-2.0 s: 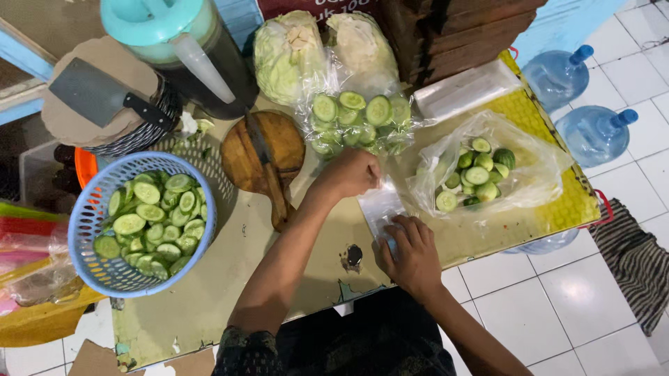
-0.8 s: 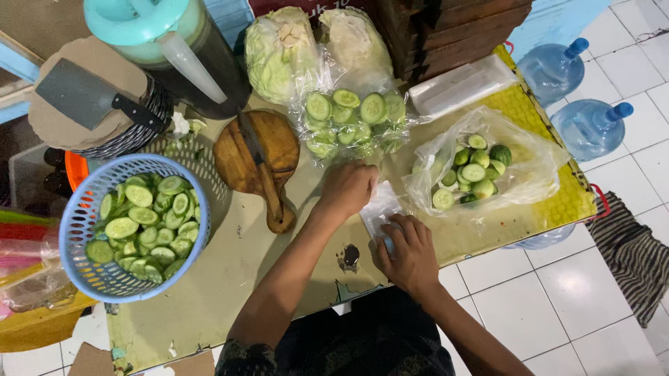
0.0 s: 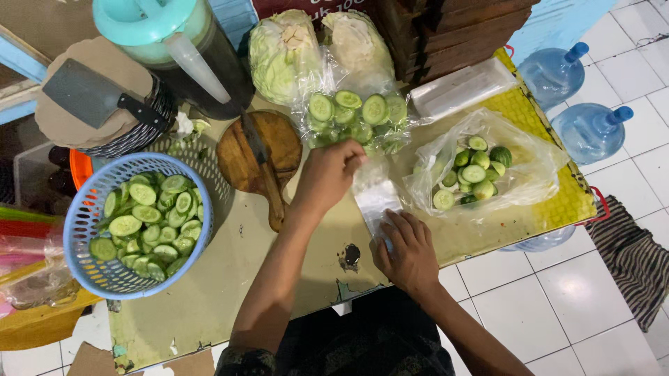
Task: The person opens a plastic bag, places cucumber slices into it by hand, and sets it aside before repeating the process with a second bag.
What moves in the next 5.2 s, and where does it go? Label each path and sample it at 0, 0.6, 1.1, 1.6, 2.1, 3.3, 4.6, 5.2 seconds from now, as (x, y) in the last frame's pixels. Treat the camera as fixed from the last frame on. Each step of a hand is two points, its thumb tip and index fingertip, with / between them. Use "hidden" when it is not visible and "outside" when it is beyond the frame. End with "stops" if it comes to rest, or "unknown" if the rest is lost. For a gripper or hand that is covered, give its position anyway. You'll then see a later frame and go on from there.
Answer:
small clear plastic bag: (371, 183) (290, 221) (283, 248) (269, 255) (262, 244) (271, 246) (265, 244) (259, 242)
left hand: (363, 158)/(361, 153) (276, 205)/(272, 211) (299, 264)/(296, 254) (276, 262)/(273, 252) (286, 256)/(277, 249) (276, 251)/(269, 247) (276, 248)/(266, 247) (285, 255)/(276, 254)
right hand: (381, 242)/(383, 223) (372, 243)/(376, 226) (316, 258)/(308, 249) (295, 264)/(295, 247) (295, 253)/(301, 245) (295, 250)/(299, 239) (300, 267)/(284, 258) (296, 253)/(298, 244)

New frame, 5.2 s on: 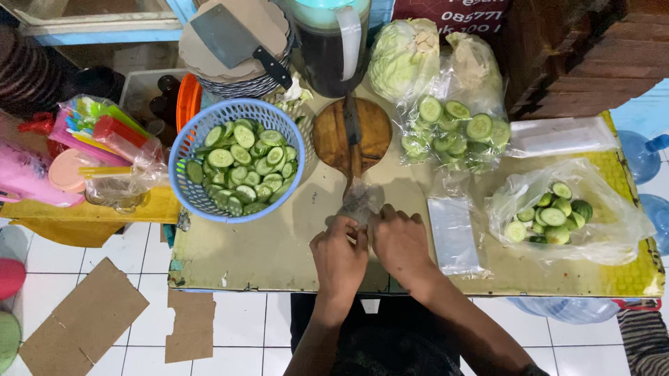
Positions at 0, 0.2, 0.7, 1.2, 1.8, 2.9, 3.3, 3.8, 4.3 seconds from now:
small clear plastic bag: (358, 206) (360, 203) (358, 207) (342, 252) (321, 256) (258, 257) (259, 257) (259, 255) (246, 232)
small stack of cucumber slices: hidden hidden hidden hidden hidden (241, 135) (238, 137) (243, 141) (275, 200)
left hand: (364, 228)/(356, 225) (364, 232)/(361, 232) (363, 244)/(357, 237) (350, 268)/(337, 228) (333, 265)/(318, 237) (279, 248)/(258, 246) (280, 247)/(259, 248) (279, 246)/(261, 243) (266, 215)/(250, 214)
right hand: (372, 231)/(374, 223) (370, 229)/(376, 223) (367, 227)/(361, 209) (345, 270)/(340, 259) (323, 267)/(320, 261) (241, 138)/(242, 122) (239, 144)/(239, 129) (239, 142)/(240, 128) (280, 196)/(275, 188)

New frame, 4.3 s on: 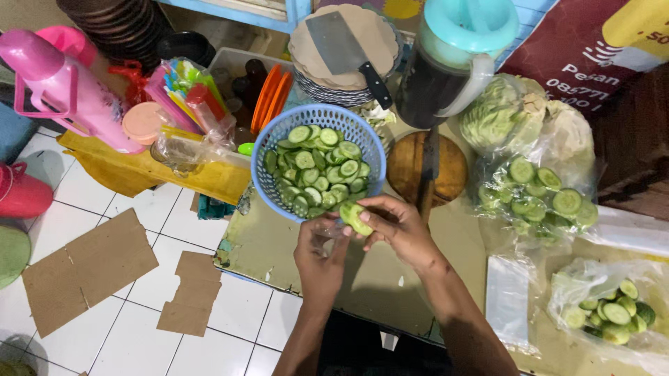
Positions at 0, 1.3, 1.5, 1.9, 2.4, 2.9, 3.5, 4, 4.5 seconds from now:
small clear plastic bag: (325, 241) (449, 281) (450, 283) (435, 284) (432, 260) (426, 255) (436, 276) (480, 252) (594, 181)
small stack of cucumber slices: (355, 217) (459, 269) (452, 267) (435, 291) (431, 269) (424, 265) (436, 288) (483, 255) (588, 191)
left hand: (348, 231)/(334, 226) (481, 293)/(471, 282) (475, 282)/(466, 271) (462, 273)/(453, 261) (452, 283)/(443, 260) (435, 276)/(427, 259) (441, 289)/(438, 283) (482, 252)/(478, 244) (466, 269)/(458, 255)
right hand: (364, 216)/(357, 205) (466, 272)/(476, 261) (466, 265)/(464, 268) (457, 257)/(453, 262) (454, 248)/(448, 254) (457, 240)/(452, 249) (455, 246)/(473, 250) (492, 263)/(487, 253) (598, 194)/(604, 191)

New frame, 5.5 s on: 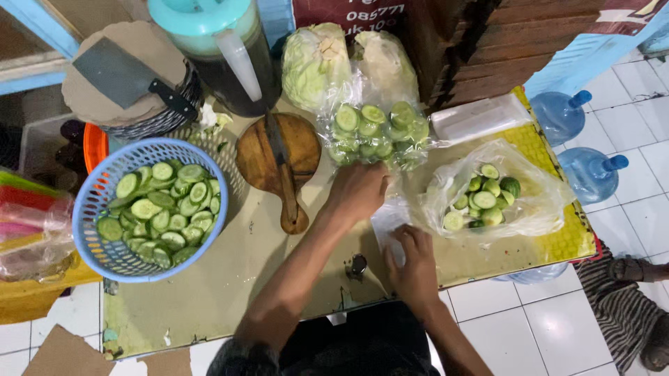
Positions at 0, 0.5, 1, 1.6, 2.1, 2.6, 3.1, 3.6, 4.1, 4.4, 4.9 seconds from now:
small clear plastic bag: (390, 217) (390, 217) (390, 217) (397, 222) (398, 219) (397, 212) (386, 193) (315, 234) (288, 240) (290, 229) (293, 236)
left hand: (386, 175)/(384, 174) (384, 196)/(387, 193) (386, 191)/(390, 189) (387, 202)/(388, 201) (387, 207)/(390, 201) (387, 189)/(388, 186) (373, 177)/(360, 175) (301, 234)/(292, 249) (304, 259)/(305, 247) (295, 253)/(294, 246) (291, 249)/(285, 248)
right hand: (388, 246)/(394, 231) (385, 259)/(393, 240) (384, 259)/(392, 240) (384, 260)/(392, 241) (382, 253)/(393, 240) (383, 248)/(391, 232) (381, 249)/(392, 224) (330, 255)/(331, 240) (307, 253)/(304, 244) (310, 247)/(312, 240) (309, 244)/(318, 240)

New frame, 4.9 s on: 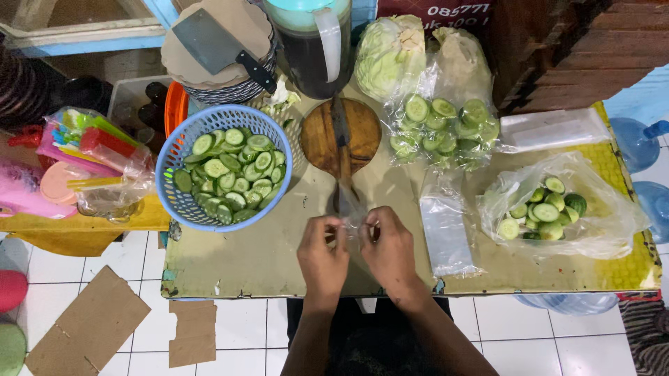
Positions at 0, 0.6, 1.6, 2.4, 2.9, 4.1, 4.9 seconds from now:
small clear plastic bag: (351, 211) (350, 205) (338, 210) (346, 204) (344, 207) (348, 234) (302, 264)
left hand: (346, 224)/(341, 221) (343, 225)/(341, 216) (349, 219)/(342, 222) (351, 226)/(346, 223) (355, 230)/(348, 227) (343, 245)/(335, 237) (333, 272)/(316, 247)
right hand: (361, 223)/(371, 220) (361, 220)/(365, 215) (359, 234)/(353, 224) (360, 222)/(362, 207) (360, 222)/(358, 194) (361, 243)/(352, 222) (316, 270)/(317, 261)

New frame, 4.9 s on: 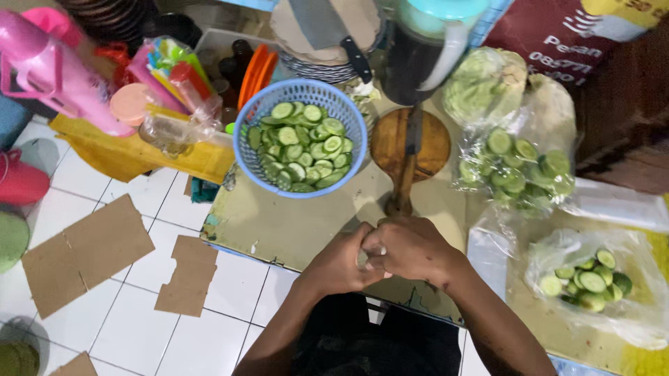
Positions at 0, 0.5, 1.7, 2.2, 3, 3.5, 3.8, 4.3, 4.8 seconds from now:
small clear plastic bag: (368, 258) (310, 257) (294, 249) (327, 231) (394, 250) (407, 262) (415, 271) (430, 254) (420, 250)
small stack of cucumber slices: hidden (306, 174) (280, 175) (336, 192) (402, 232) (406, 264) (411, 278) (422, 262) (414, 256)
left hand: (388, 275)/(375, 247) (334, 266)/(318, 253) (316, 253)/(303, 240) (346, 241)/(341, 224) (418, 252)/(420, 244) (421, 253)/(429, 247) (431, 263)/(435, 253) (428, 268)/(428, 259) (424, 260)/(421, 247)
right hand: (373, 268)/(373, 260) (298, 178)/(299, 171) (281, 181)/(278, 167) (344, 188)/(337, 177) (400, 234)/(401, 222) (417, 237)/(411, 245) (425, 250)/(425, 259) (443, 230)/(444, 242) (431, 229)/(434, 237)

